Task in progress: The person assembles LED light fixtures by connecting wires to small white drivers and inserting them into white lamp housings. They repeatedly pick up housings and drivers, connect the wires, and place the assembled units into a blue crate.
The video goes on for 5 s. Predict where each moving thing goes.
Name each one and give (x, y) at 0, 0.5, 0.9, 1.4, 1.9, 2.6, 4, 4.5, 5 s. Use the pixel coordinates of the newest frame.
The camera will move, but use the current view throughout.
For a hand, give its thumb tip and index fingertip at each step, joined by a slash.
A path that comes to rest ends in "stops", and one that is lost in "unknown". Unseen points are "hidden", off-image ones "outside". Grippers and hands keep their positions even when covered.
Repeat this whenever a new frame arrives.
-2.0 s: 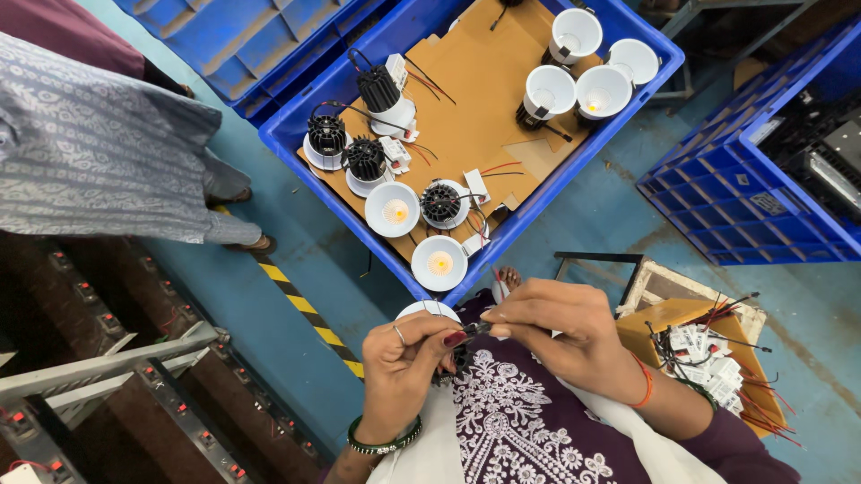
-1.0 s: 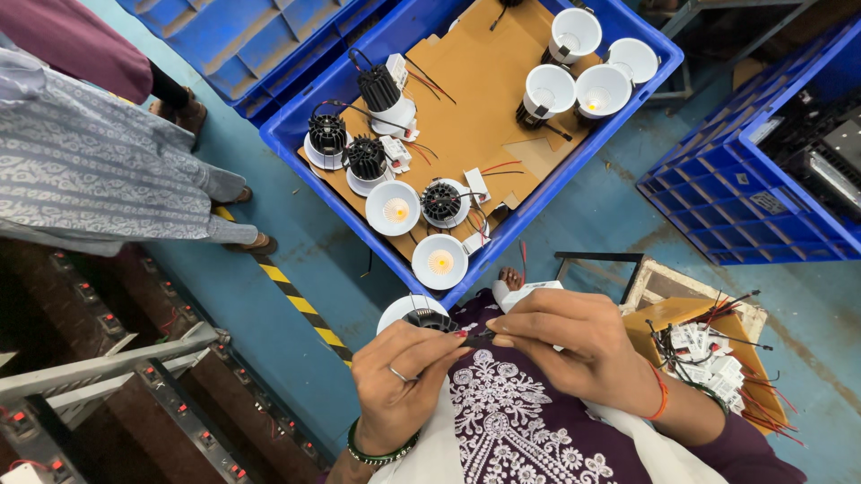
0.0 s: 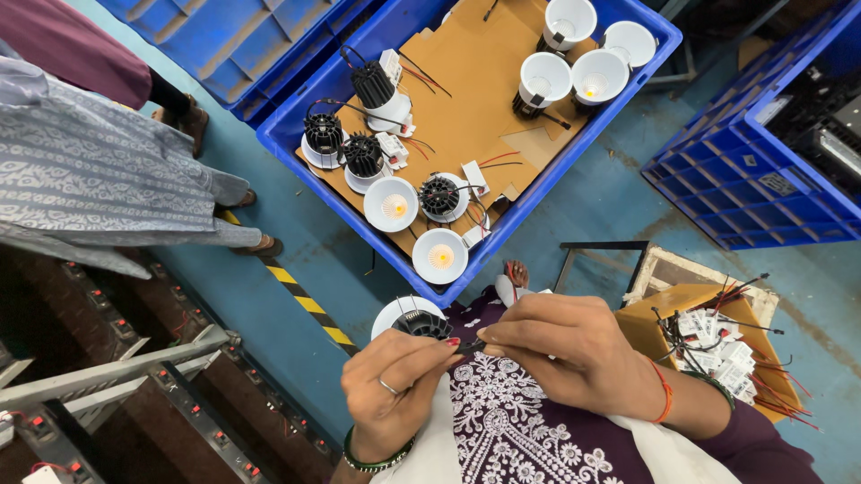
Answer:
white lamp housing with black heat sink: (412, 327) (410, 333) (415, 330) (495, 186) (440, 137) (433, 146) (438, 157) stops
small white driver with wires: (538, 294) (499, 307) (504, 291) (503, 160) (459, 112) (453, 125) stops
left hand: (459, 354)/(448, 342) (458, 357)/(449, 344) (475, 341)/(467, 330) (489, 150)/(487, 143) (430, 87)/(428, 83) (436, 125)/(430, 107) (556, 146)/(565, 140) (556, 125)/(558, 119) (542, 92)/(541, 87)
right hand: (497, 355)/(488, 334) (489, 353)/(480, 334) (505, 336)/(496, 320) (620, 215)/(621, 189) (653, 181)/(653, 171) (666, 305)/(669, 302) (684, 352)/(674, 335) (775, 343)/(780, 335) (859, 256)/outside

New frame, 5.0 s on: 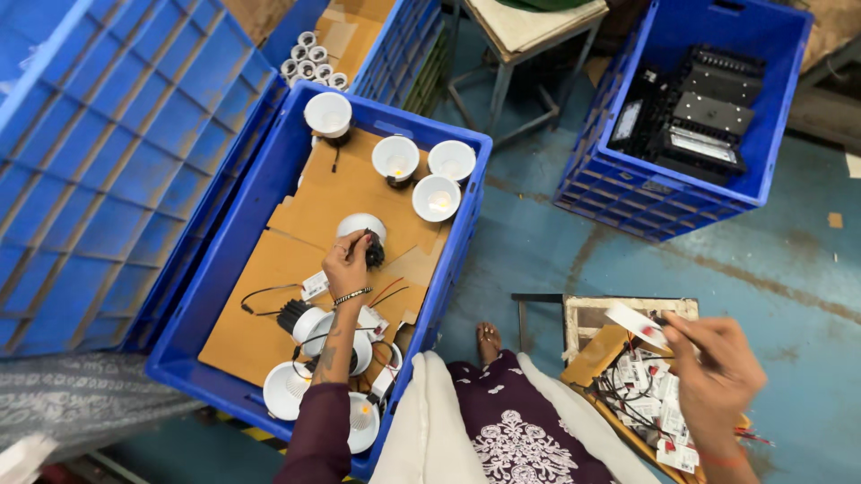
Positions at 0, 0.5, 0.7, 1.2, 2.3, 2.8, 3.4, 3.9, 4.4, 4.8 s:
white lamp housing with black heat sink: (362, 239) (368, 368) (364, 423) (347, 459) outside outside outside outside outside outside
small white driver with wires: (635, 324) (502, 367) hidden hidden hidden hidden hidden hidden (399, 476) outside
left hand: (365, 239)/(364, 233) (359, 347)/(360, 333) (366, 392)/(363, 380) (362, 465)/(350, 456) outside outside outside outside outside outside
right hand: (668, 330)/(674, 318) (480, 359)/(476, 344) (457, 389)/(451, 375) (402, 458)/(388, 443) outside outside outside outside outside outside

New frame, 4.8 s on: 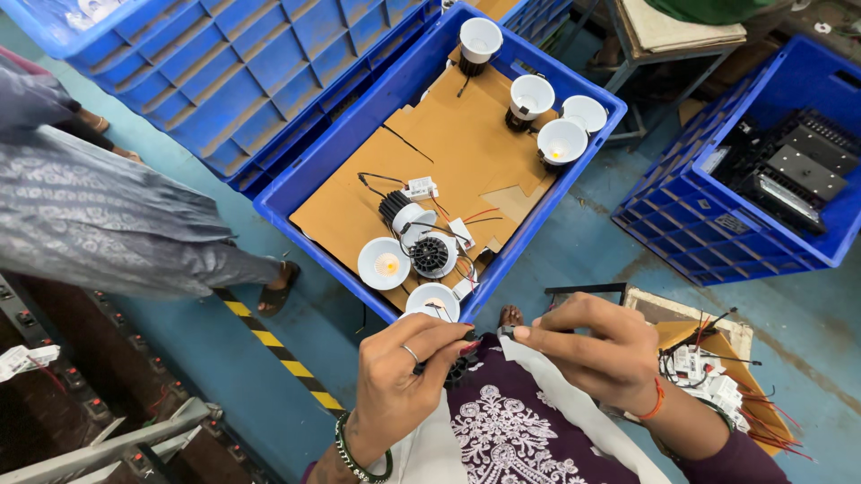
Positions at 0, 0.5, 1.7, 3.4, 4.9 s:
white lamp housing with black heat sink: (443, 344) (433, 327) (447, 299) (397, 265) (397, 265)
small white driver with wires: (517, 350) hidden (506, 284) (419, 246) (419, 246)
white lamp housing with black heat sink: (561, 142) (561, 142) (561, 142) (561, 142) (516, 140)
left hand: (462, 341)/(464, 326) (471, 351)/(468, 329) (438, 251)/(441, 238) (377, 198)/(369, 178) (495, 166)/(488, 166)
right hand: (532, 340)/(523, 329) (503, 348)/(502, 321) (549, 304)/(555, 257) (648, 358)/(650, 351) (809, 176)/(813, 169)

